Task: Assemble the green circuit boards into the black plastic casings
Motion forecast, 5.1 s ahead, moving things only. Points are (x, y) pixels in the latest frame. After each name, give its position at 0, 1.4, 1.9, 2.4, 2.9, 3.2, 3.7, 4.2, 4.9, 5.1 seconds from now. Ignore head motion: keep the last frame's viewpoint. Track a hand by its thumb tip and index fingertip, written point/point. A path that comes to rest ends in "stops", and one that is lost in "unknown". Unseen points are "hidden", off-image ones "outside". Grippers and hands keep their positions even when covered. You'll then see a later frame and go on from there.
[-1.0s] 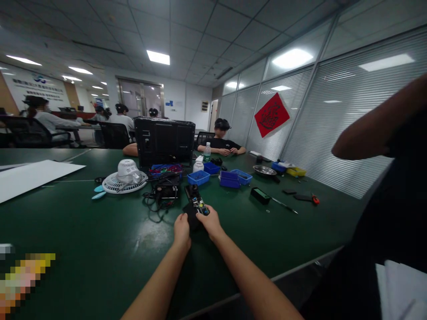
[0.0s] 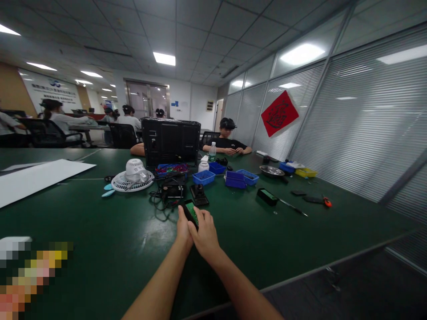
black plastic casing: (189, 216) (217, 218) (238, 211) (250, 205) (255, 206) (256, 206) (262, 205) (266, 197) (250, 206) (250, 209)
green circuit board: (192, 212) (219, 216) (241, 208) (256, 204) hidden hidden hidden (265, 206) stops
right hand: (193, 223)/(195, 207) (218, 226)/(222, 212) (239, 216)/(244, 206) (251, 209)/(259, 212) (256, 208)/(264, 205) (260, 208)/(263, 205) (261, 207)/(270, 206) (266, 202)/(273, 201) (252, 218)/(242, 211) (255, 215)/(248, 206)

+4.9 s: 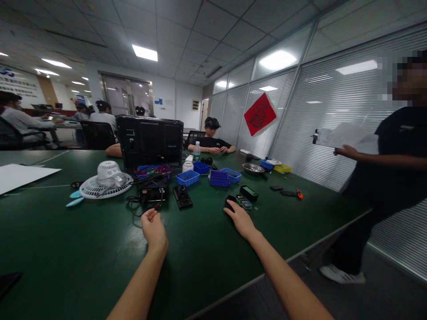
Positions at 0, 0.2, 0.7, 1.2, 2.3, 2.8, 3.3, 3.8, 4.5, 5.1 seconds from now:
black plastic casing: (230, 204) (230, 207) (219, 208) (217, 211) (217, 211) (217, 211) (214, 210) (212, 208) (187, 224) (167, 231)
green circuit board: (245, 204) (245, 204) (245, 204) (242, 203) (231, 203) (217, 201) (216, 201) (213, 202) (187, 220) (164, 225)
left hand: (158, 213)/(153, 210) (160, 214)/(156, 210) (194, 225)/(194, 223) (192, 226)/(193, 224) (191, 226)/(192, 224) (191, 226)/(192, 224) (191, 226)/(192, 224) (191, 226)/(192, 224) (166, 213)/(165, 211) (145, 208)/(143, 204)
right hand: (233, 216)/(224, 210) (236, 212)/(229, 204) (217, 216)/(224, 204) (242, 207)/(251, 206) (232, 202)/(240, 201) (216, 203)/(223, 198) (214, 204)/(221, 201) (213, 206)/(219, 203) (186, 231)/(192, 213) (151, 236)/(150, 229)

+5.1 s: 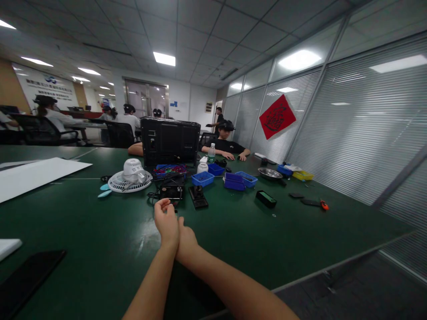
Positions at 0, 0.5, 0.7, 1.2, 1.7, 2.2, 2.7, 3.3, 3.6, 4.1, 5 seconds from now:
black plastic casing: (188, 229) (170, 234) (171, 231) (172, 229) (180, 227) (221, 215) (244, 209) (247, 207) (252, 204) (262, 200) (243, 207)
green circuit board: (189, 222) (170, 224) (171, 223) (172, 224) (181, 223) (223, 212) hidden hidden hidden (257, 205) (257, 205)
left hand: (170, 205)/(168, 201) (158, 208)/(158, 202) (162, 212)/(163, 208) (165, 214)/(166, 210) (164, 213)/(166, 215) (170, 214)/(170, 215) (172, 217)/(171, 215) (176, 219)/(174, 215) (177, 219)/(175, 215) (180, 220)/(178, 216) (179, 220)/(178, 216)
right hand: (173, 232)/(172, 225) (165, 248)/(178, 219) (172, 235)/(179, 221) (171, 232)/(179, 221) (177, 237)/(188, 213) (223, 222)/(232, 206) (248, 210)/(251, 212) (250, 209)/(253, 204) (261, 204)/(261, 204) (262, 204)/(269, 202) (253, 220)/(241, 214)

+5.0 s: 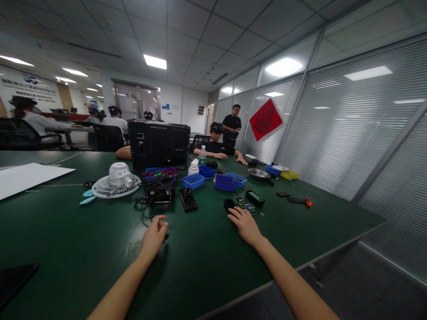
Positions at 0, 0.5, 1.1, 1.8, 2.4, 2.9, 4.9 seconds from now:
black plastic casing: (230, 207) (231, 211) (231, 211) (231, 211) (228, 209) (228, 208) (159, 235)
green circuit board: (246, 204) (245, 206) (240, 203) (233, 199) (231, 203) (231, 205) (159, 227)
left hand: (166, 223)/(166, 220) (166, 223)/(166, 220) (166, 223)/(166, 220) (166, 223)/(166, 220) (166, 223)/(166, 220) (182, 223)/(185, 220) (153, 221)/(158, 222)
right hand: (240, 220)/(229, 214) (248, 213)/(252, 210) unknown

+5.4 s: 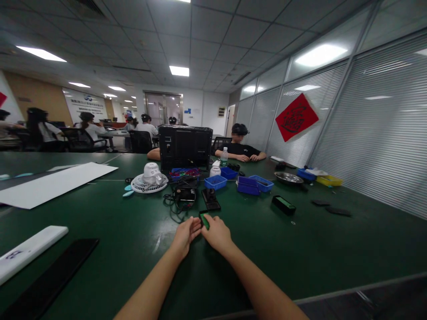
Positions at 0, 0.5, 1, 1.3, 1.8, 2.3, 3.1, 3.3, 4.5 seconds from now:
black plastic casing: (204, 221) (243, 215) (252, 216) (253, 216) (262, 215) (262, 213) (263, 210) (254, 213) (250, 216)
green circuit board: (206, 220) (245, 214) (254, 213) (255, 213) hidden hidden (258, 207) (273, 211) (262, 213)
left hand: (193, 218)/(199, 220) (198, 222)/(202, 222) (200, 222)/(202, 222) stops
right hand: (205, 227)/(204, 216) (244, 218)/(246, 210) (254, 215)/(261, 216) (260, 215)/(260, 218) (269, 209)/(270, 210) unknown

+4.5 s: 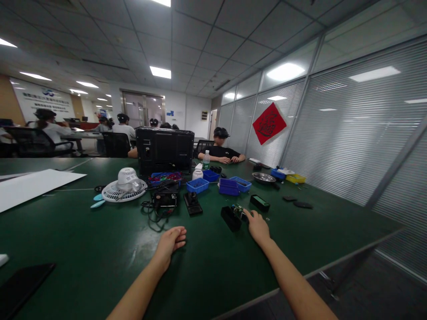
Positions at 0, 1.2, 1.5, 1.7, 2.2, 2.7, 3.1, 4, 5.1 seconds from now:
black plastic casing: (231, 219) (231, 219) (231, 219) (227, 215) (226, 215) (226, 215) (226, 216) (194, 231) (154, 240)
green circuit board: (240, 212) (234, 206) (230, 208) (230, 208) (229, 209) (229, 210) (228, 212) (196, 228) (155, 231)
left hand: (180, 230)/(184, 229) (235, 245)/(235, 224) (236, 246)/(235, 226) (236, 246)/(235, 228) (237, 245)/(236, 229) (236, 245)/(235, 230) (237, 245)/(236, 232) (188, 222)/(186, 217) (142, 226)/(143, 224)
right hand: (251, 220)/(245, 210) (235, 211)/(238, 204) (232, 214)/(235, 206) (231, 215)/(234, 207) (232, 214)/(234, 207) (232, 215)/(233, 208) (231, 221)/(232, 210) (194, 244)/(199, 222) (155, 240)/(161, 227)

